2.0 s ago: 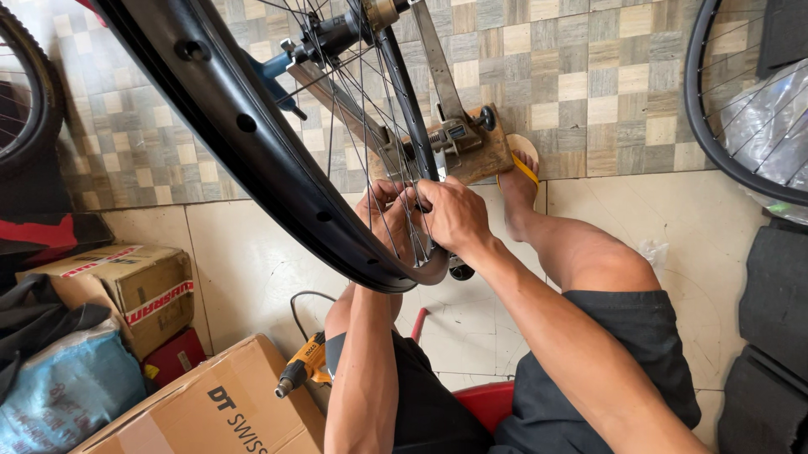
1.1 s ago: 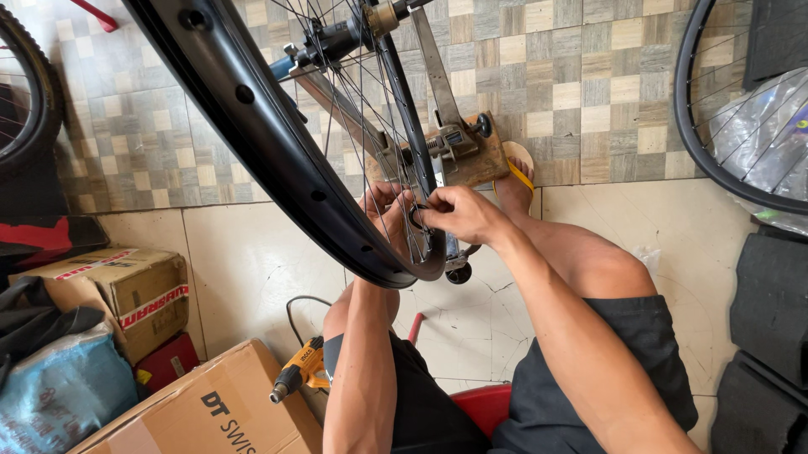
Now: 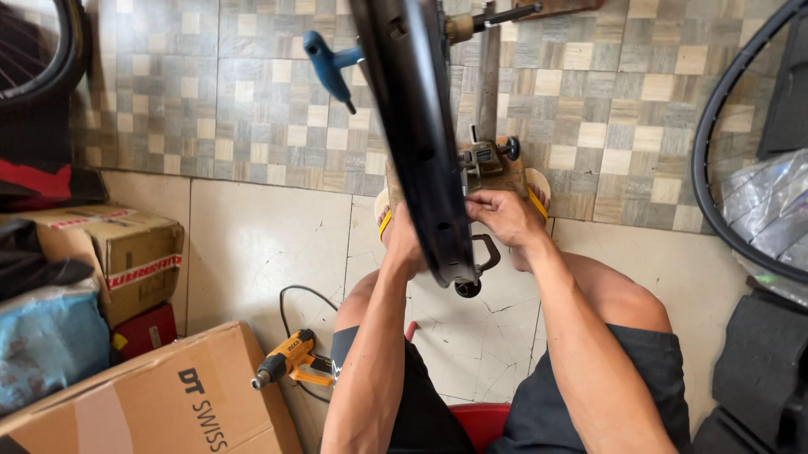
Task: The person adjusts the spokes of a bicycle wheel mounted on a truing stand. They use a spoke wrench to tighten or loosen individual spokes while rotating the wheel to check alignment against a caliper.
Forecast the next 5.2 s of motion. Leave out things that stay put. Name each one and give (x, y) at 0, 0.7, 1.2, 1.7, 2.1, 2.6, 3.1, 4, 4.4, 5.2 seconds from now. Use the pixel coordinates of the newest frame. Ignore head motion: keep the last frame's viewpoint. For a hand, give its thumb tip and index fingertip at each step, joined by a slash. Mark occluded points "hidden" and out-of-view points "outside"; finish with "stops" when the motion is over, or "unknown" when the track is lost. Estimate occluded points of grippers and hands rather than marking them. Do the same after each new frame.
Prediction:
black bicycle wheel without tire: (417, 107) (485, 105) (421, 104) (369, 94) (362, 91) (358, 91) (363, 92) (360, 88) (364, 88) (366, 88)
left hand: (447, 213)/(441, 190) (455, 200)/(457, 179) (446, 207)/(446, 194) (438, 201)/(435, 185) (442, 206)/(422, 174) (437, 200)/(435, 182) (440, 205)/(436, 184) (427, 202)/(432, 182) (430, 201)/(437, 186) (429, 199)/(435, 193)
right hand: (464, 205)/(457, 203) (468, 212)/(465, 206) (455, 205)/(453, 196) (437, 217)/(460, 218) (453, 210)/(461, 216) (452, 209)/(457, 210) (446, 213)/(439, 211) (461, 199)/(454, 193) (450, 200)/(441, 193) (451, 217)/(447, 210)

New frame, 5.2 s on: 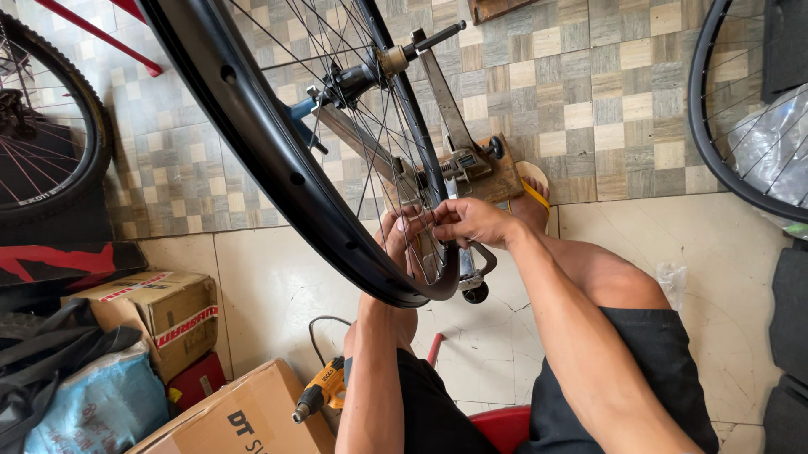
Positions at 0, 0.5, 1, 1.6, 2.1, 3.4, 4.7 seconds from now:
black bicycle wheel without tire: (328, 129) (333, 127) (325, 129) (326, 130) (332, 125) (337, 123) (433, 115)
small black spoke wrench: (432, 227) (441, 221) (449, 209) (436, 229) (434, 229) (435, 223) hidden
left hand: (402, 220)/(414, 211) (410, 222)/(417, 205) (420, 223)/(419, 222) (418, 227)/(417, 227) (416, 228)/(414, 227) (426, 218)/(424, 216) (425, 213)/(426, 210)
right hand: (436, 231)/(433, 224) (434, 228)/(446, 217) (449, 209)/(443, 200) (441, 225)/(427, 218) (440, 228)/(427, 228) (440, 229)/(433, 224) (451, 216)/(454, 209)

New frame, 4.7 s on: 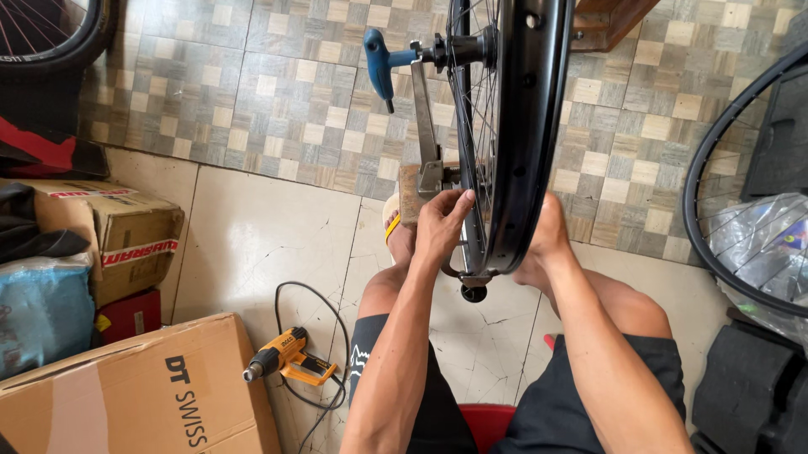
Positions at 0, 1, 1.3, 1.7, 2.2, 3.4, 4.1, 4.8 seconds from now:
black bicycle wheel without tire: (508, 107) (445, 19) (451, 16) (434, 18) (436, 25) (481, 153) (487, 138) (500, 142)
small black spoke wrench: hidden (580, 237) (583, 240) (582, 234) (581, 237) (575, 288) (567, 281) (567, 275)
left hand: (474, 196)/(467, 195) (464, 178)/(459, 188) (470, 184)/(458, 182) (464, 195)/(460, 177) (469, 191)/(457, 180) (505, 178)/(460, 153) (514, 202)/(467, 176) (525, 238)/(486, 214)
right hand: (500, 203)/(502, 198) (581, 246)/(580, 246) (585, 247)/(581, 247) (583, 242)/(580, 241) (581, 245)/(577, 244) (599, 277)/(566, 272) (553, 278)/(545, 267) (557, 278)/(553, 244)

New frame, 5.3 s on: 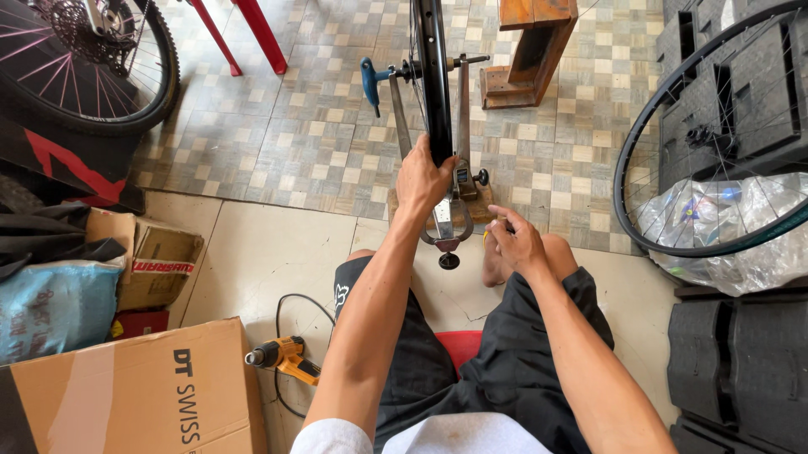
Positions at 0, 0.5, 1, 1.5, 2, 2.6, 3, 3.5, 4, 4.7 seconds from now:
left hand: (456, 158)/(432, 145) (455, 165)/(432, 152) (460, 124)/(427, 119) (461, 168)/(429, 158) (459, 169)/(431, 160) (459, 170)/(435, 165) (455, 145)/(428, 139) (456, 153)/(429, 144) (458, 179)/(431, 168) (457, 157)/(432, 145)

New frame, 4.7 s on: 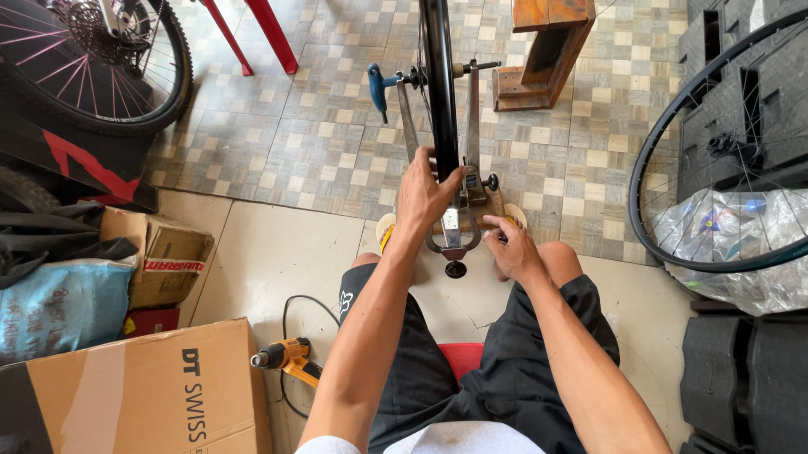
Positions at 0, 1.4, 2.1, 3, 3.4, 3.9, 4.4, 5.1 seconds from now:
black bicycle wheel without tire: (439, 83) (436, 83) (438, 85) (437, 88) (437, 90) (438, 95) (430, 125) (413, 147)
small black spoke wrench: (500, 237) (499, 238) (499, 237) (498, 238) (501, 234) (506, 230) (474, 199) (454, 211)
left hand: (461, 168)/(436, 155) (459, 147)/(432, 134) (461, 157)/(435, 145) (460, 188)/(438, 182) (460, 191)/(437, 183) (449, 195)/(440, 187) (425, 203)/(426, 200) (446, 202)/(446, 202)
right hand: (486, 235)/(487, 217) (486, 237)/(486, 220) (485, 237)/(485, 221) (485, 238)/(485, 222) (483, 233)/(489, 233) (498, 236)/(499, 220) (477, 200)/(479, 198) (454, 211)/(458, 213)

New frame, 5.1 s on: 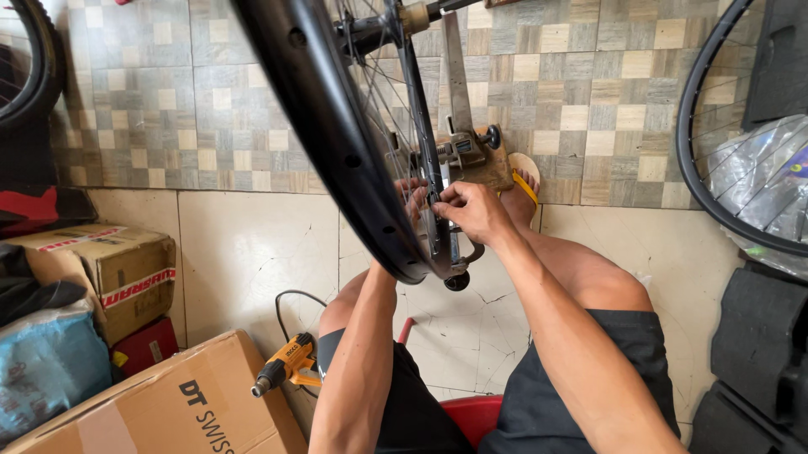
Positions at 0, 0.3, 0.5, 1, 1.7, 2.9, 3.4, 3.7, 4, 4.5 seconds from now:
black bicycle wheel without tire: (360, 111) (416, 119) (457, 115) (472, 118) (426, 120) (432, 122) (471, 116) (447, 111) (400, 121) (390, 65)
small black spoke wrench: (436, 204) (438, 205) (440, 205) (444, 205) hidden hidden (446, 207) (464, 194) (486, 179) (512, 228)
left hand: (422, 191)/(423, 184) (406, 190)/(422, 194) (427, 196)/(424, 190) (430, 199)/(427, 194) (429, 202)/(425, 200) (431, 202)/(426, 201) (434, 204)/(430, 197) (420, 203)/(414, 185) (359, 198)/(365, 169) (445, 130)/(364, 78)
right hand: (435, 208)/(441, 203) (448, 212)/(452, 206) (447, 205)/(447, 205) (444, 209)/(439, 207) (442, 226)/(438, 214) (440, 221)/(436, 213) (440, 212)/(441, 212) (455, 200)/(451, 193) (487, 193)/(489, 184) (517, 240)/(522, 222)

